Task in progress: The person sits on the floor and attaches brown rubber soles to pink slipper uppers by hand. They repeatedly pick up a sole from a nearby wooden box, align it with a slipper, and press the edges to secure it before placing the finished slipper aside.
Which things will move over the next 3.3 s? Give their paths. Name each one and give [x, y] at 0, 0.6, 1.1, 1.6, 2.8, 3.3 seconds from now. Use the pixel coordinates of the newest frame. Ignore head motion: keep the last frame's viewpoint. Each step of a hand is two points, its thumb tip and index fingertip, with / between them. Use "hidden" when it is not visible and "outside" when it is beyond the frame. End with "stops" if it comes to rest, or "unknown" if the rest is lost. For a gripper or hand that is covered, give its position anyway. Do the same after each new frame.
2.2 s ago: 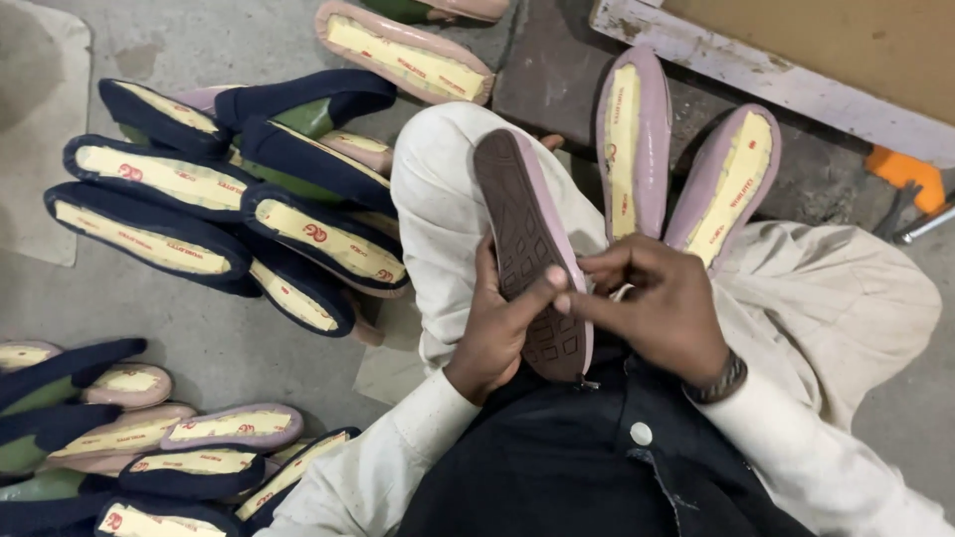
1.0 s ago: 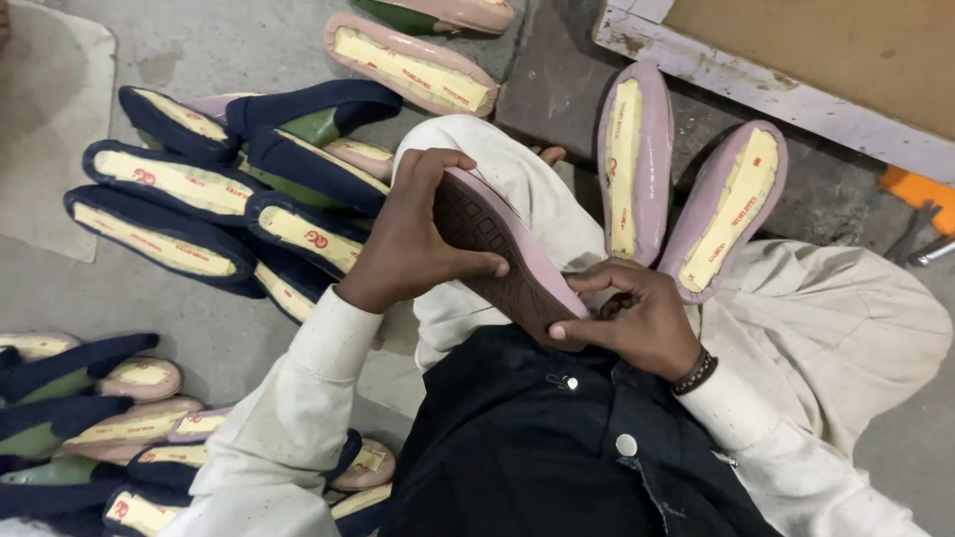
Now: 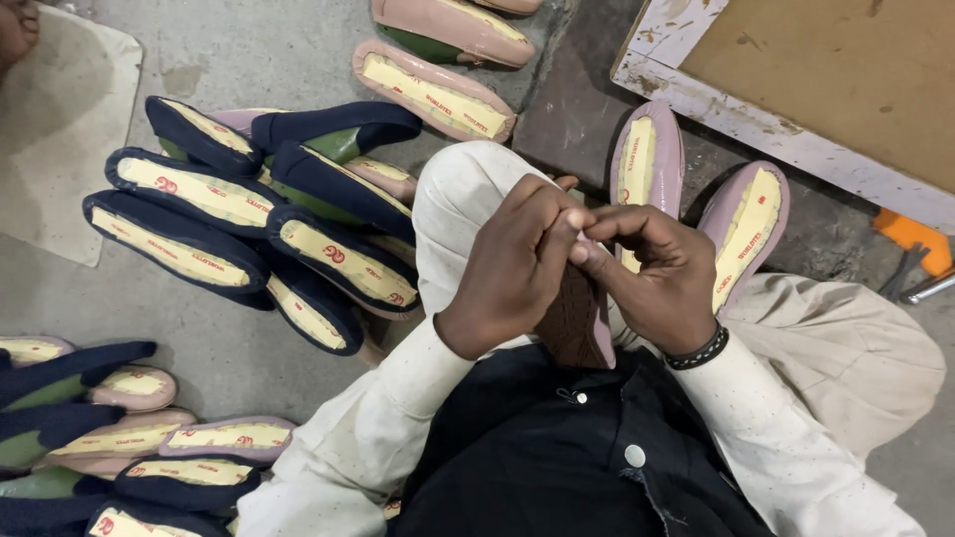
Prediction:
pink slipper with brown sole: [576, 306] [622, 298] [637, 231] [674, 284] [269, 45] [165, 44]
left hand: [582, 207]/[581, 214] [628, 169]/[610, 217] [639, 132]/[609, 146] [687, 235]/[682, 216] [237, 82]/[262, 119] [434, 45]/[439, 37]
right hand: [574, 248]/[592, 223] [664, 153]/[642, 203] [597, 360]/[646, 235] [721, 210]/[703, 177] [604, 219]/[598, 203] [647, 205]/[640, 199]

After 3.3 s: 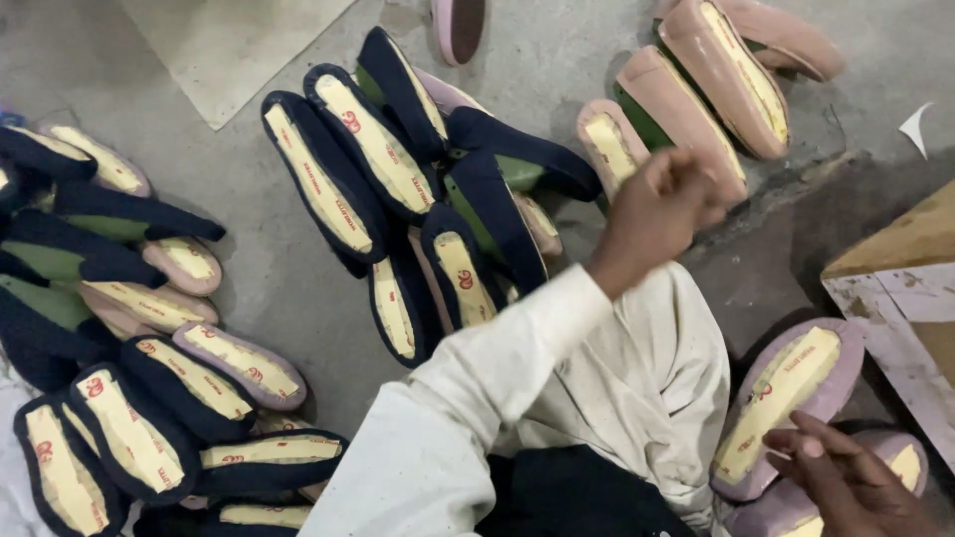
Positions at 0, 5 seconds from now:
left hand: [709, 177]/[710, 166] outside

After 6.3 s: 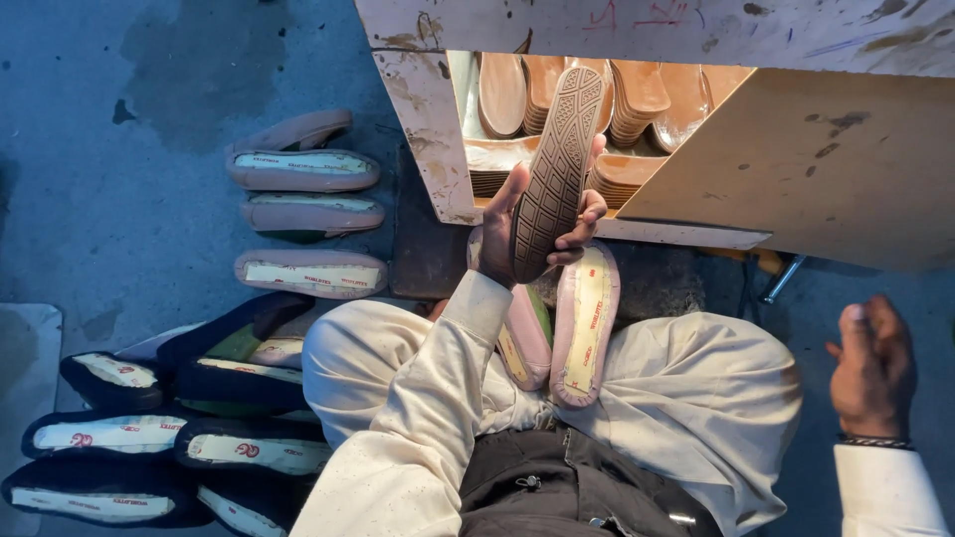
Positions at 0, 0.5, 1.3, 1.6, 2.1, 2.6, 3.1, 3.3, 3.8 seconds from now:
brown rubber sole with diamond tread: [555, 173] [510, 84] [497, 92] stops
brown rubber sole with lattice tread: [500, 154] [500, 154] [552, 150] [558, 142] [549, 177] [549, 181] [557, 175] [556, 179] [543, 154]
left hand: [521, 170]/[601, 143] [560, 53]/[542, 73] [532, 181]/[527, 154] [523, 143]/[540, 125] [544, 153]/[594, 159] [538, 169]/[592, 176] [543, 167]/[599, 174] [546, 157]/[592, 160] [505, 156]/[519, 156]
right hand: [857, 311]/[875, 299] [741, 330]/[773, 305] [739, 327]/[768, 305] [737, 330]/[768, 307] [734, 325]/[766, 303] [735, 327]/[762, 306] [734, 328]/[756, 308] stops

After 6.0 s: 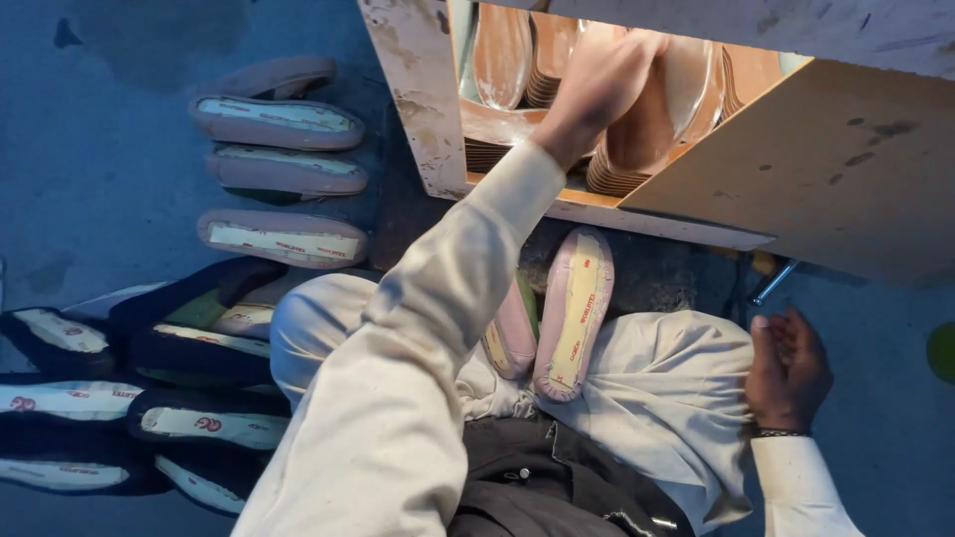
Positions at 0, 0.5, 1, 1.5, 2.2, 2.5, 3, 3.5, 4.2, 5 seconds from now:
pink slipper upper: [573, 315] [573, 315] [569, 315] [569, 358] [538, 379] [535, 375] [546, 386] [540, 401] [391, 431] [379, 433]
brown rubber sole with square tread: [642, 112] [631, 373] [761, 326] [867, 288] [572, 386] [573, 392] [579, 400] [568, 414] [438, 443] [394, 450]
brown board box lid: [821, 167] [821, 167] [743, 155] [697, 148] [641, 175] stops
left hand: [647, 46]/[634, 48] [577, 269]/[600, 310] [603, 268]/[551, 240] [578, 312]/[574, 252] [510, 295]/[560, 273] [512, 300]/[563, 278] [559, 320]/[572, 287] [558, 338]/[568, 313] outside/[334, 501] outside/[345, 473]
right hand: [761, 322]/[786, 307] [671, 363]/[650, 337] unknown

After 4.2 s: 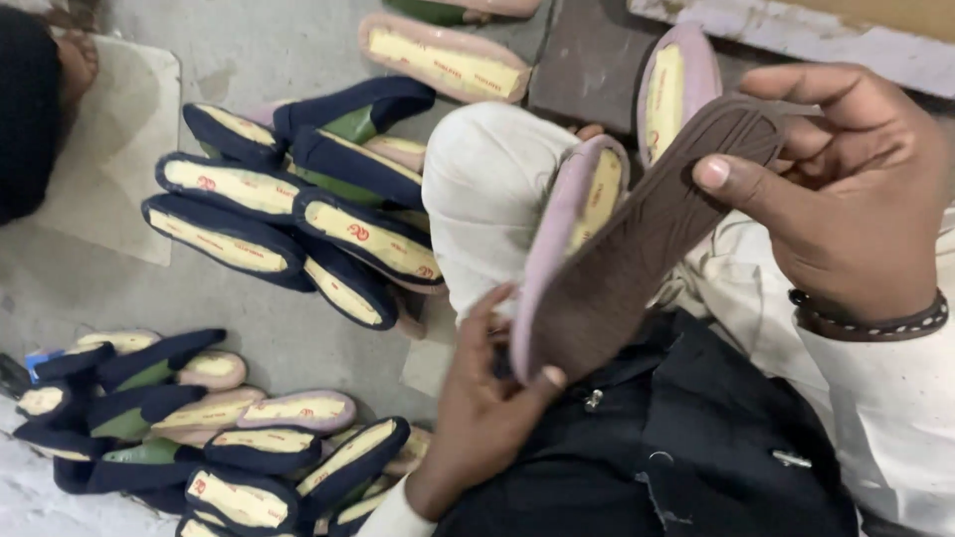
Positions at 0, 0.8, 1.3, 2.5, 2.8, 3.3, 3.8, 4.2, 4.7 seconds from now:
pink slipper upper: [564, 239] [543, 245] [539, 242] [574, 229] [574, 230] [584, 280] [572, 278] [593, 253] [595, 258]
brown rubber sole with square tread: [645, 239] [569, 255] [561, 251] [567, 274] [559, 248] [557, 280] [539, 276] [557, 253] [565, 259]
left hand: [549, 368]/[501, 289] [540, 365]/[505, 274] [535, 362]/[504, 274] [583, 209]/[594, 140] [550, 146]/[592, 99] [598, 246]/[580, 170] [569, 286]/[560, 242] [613, 316]/[578, 249] [609, 315]/[562, 236]
right hand: [706, 170]/[755, 87] [601, 183]/[628, 133] [584, 174]/[611, 137] [611, 228]/[624, 223] [617, 168]/[626, 115] [573, 205]/[583, 139] [558, 242]/[579, 174] [592, 353]/[616, 269] [552, 197]/[591, 177]

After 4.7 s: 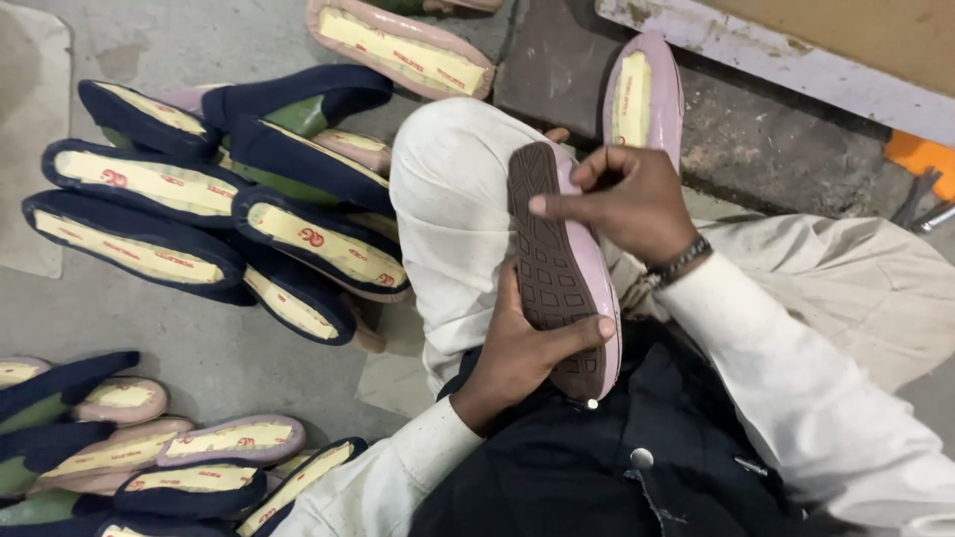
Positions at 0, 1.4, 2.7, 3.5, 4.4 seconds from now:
pink slipper upper: [585, 268] [604, 245] [675, 193] [706, 240] outside
brown rubber sole with square tread: [555, 270] [589, 265] [664, 192] [698, 256] outside
left hand: [612, 329]/[549, 246] [597, 231]/[588, 182] outside/[637, 72] [746, 191]/[737, 160] outside/[191, 27]
right hand: [539, 205]/[577, 185] [592, 271]/[618, 227] [630, 334]/[670, 201] [765, 178]/[742, 155] [773, 188]/[737, 180]

